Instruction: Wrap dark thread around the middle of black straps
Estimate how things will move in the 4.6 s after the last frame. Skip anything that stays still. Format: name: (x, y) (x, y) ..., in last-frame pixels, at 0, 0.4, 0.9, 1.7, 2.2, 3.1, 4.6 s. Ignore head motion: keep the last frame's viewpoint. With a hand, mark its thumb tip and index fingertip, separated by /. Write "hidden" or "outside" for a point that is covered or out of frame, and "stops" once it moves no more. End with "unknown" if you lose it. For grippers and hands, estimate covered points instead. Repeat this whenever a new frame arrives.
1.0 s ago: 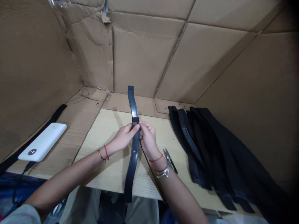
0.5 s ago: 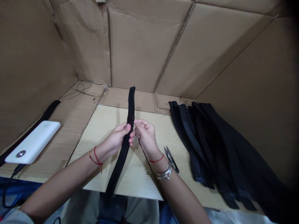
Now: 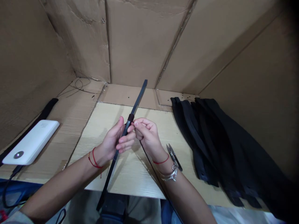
dark thread: (142, 145) (141, 148) (146, 149) (144, 144) (146, 145) (146, 146) (144, 146)
left hand: (126, 116)/(130, 132) (134, 136)/(128, 136) (128, 139)/(126, 139) (131, 120)/(134, 130) (130, 118)/(130, 133) (126, 118)/(124, 135) (129, 117)/(129, 142)
right hand: (135, 121)/(133, 124) (132, 124)/(140, 128) (135, 126)/(135, 127) (137, 118)/(138, 121) (137, 118)/(138, 123) (136, 119)/(136, 120) (134, 123)/(136, 129)

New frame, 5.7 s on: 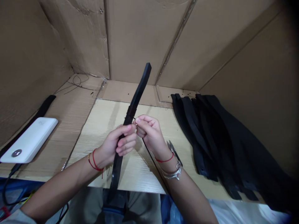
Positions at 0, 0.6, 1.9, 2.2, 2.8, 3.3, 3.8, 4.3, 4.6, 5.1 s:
curved black plastic strap: (126, 126) (128, 126) (127, 126) (126, 125) (127, 125) (127, 127) (132, 125) (129, 125) (126, 126) (126, 126)
dark thread: (145, 144) (147, 146) (148, 144) (150, 144) (149, 144) (146, 144) (151, 146) (147, 145) (148, 146) (150, 146)
left hand: (134, 126)/(126, 136) (128, 130)/(122, 140) (128, 114)/(128, 131) (122, 110)/(124, 132) (128, 115)/(123, 131) (125, 112)/(123, 137) (135, 120)/(136, 128) (140, 125)/(132, 135) (131, 128)/(123, 135) (126, 127)/(120, 136)

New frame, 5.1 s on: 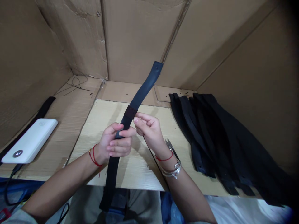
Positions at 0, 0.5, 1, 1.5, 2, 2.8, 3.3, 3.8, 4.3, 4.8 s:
curved black plastic strap: (124, 125) (132, 124) (131, 123) (130, 124) (129, 123) (132, 124) (128, 125) (126, 126) (133, 125) (128, 123)
left hand: (124, 126)/(119, 135) (132, 117)/(143, 135) (134, 120)/(136, 131) (130, 117)/(128, 132) (126, 113)/(123, 133) (133, 119)/(136, 127) (128, 118)/(134, 125) (129, 125)/(129, 131) (134, 119)/(140, 129) (128, 116)/(135, 128)
right hand: (133, 118)/(131, 119) (138, 114)/(138, 122) (138, 113)/(139, 119) (135, 114)/(135, 120) (137, 115)/(137, 118) (137, 115)/(138, 120) (135, 115)/(134, 121) (131, 120)/(132, 122) (136, 114)/(139, 119) (137, 115)/(138, 119)

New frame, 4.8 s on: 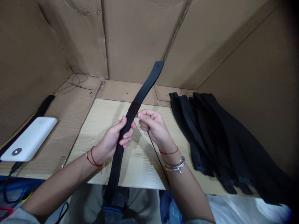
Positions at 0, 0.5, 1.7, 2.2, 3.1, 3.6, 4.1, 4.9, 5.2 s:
curved black plastic strap: (128, 121) (128, 122) (131, 120) (129, 120) (131, 122) (132, 126) (133, 124) (128, 122) (128, 122)
dark thread: (151, 140) (150, 141) (153, 141) (154, 142) (149, 142) (147, 145) (150, 143) (154, 142) (153, 141)
left hand: (128, 115)/(135, 126) (128, 119)/(124, 131) (136, 119)/(135, 128) (135, 118)/(134, 127) (131, 121)/(134, 132) (129, 123)/(129, 137) (140, 125)/(138, 134) (131, 118)/(135, 128) (130, 118)/(134, 129)
right hand: (137, 113)/(137, 118) (136, 116)/(134, 117) (136, 115)/(137, 120) (137, 113)/(137, 118) (137, 116)/(131, 119) (137, 121)/(128, 123) (134, 118)/(137, 123) (137, 116)/(137, 122) (136, 117)/(138, 125)

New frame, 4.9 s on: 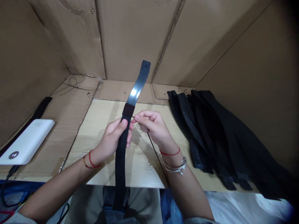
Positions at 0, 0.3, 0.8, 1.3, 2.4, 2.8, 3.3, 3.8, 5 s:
curved black plastic strap: (125, 122) (125, 122) (125, 123) (132, 125) (126, 122) (127, 121) (127, 124) (132, 129) (125, 122)
dark thread: (151, 141) (150, 140) (147, 141) (145, 142) (153, 144) (153, 142) (145, 143) (147, 145) (149, 142)
left hand: (128, 117)/(132, 128) (127, 118)/(132, 128) (125, 121)/(132, 134) (126, 123)/(136, 145) (128, 119)/(133, 129) (128, 119)/(134, 128) (126, 123)/(133, 136) (132, 125)/(137, 147) (127, 119)/(132, 133)
right hand: (134, 115)/(134, 122) (133, 116)/(135, 125) (133, 118)/(128, 116) (133, 122)/(127, 121) (132, 118)/(132, 124) (133, 118)/(134, 122) (131, 121)/(122, 118) (132, 124)/(127, 125) (132, 118)/(133, 128)

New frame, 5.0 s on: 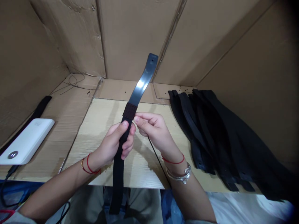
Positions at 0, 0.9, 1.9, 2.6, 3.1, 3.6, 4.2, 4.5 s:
curved black plastic strap: (126, 122) (132, 123) (123, 125) (129, 127) (128, 129) (134, 126) (129, 129) (130, 129)
dark thread: (151, 143) (149, 145) (147, 148) (153, 150) (150, 148) (153, 152) (151, 156) (147, 152)
left hand: (128, 119)/(133, 133) (135, 124)/(138, 140) (115, 112)/(125, 135) (123, 116)/(139, 142) (130, 135)/(138, 122) (135, 125)/(123, 98) (127, 130)/(129, 103) (129, 134)/(130, 106)
right hand: (133, 117)/(134, 128) (135, 122)/(128, 125) (125, 124)/(121, 119) (130, 120)/(131, 128) (130, 123)/(131, 132) (131, 115)/(134, 126) (129, 119)/(132, 134) (129, 120)/(132, 134)

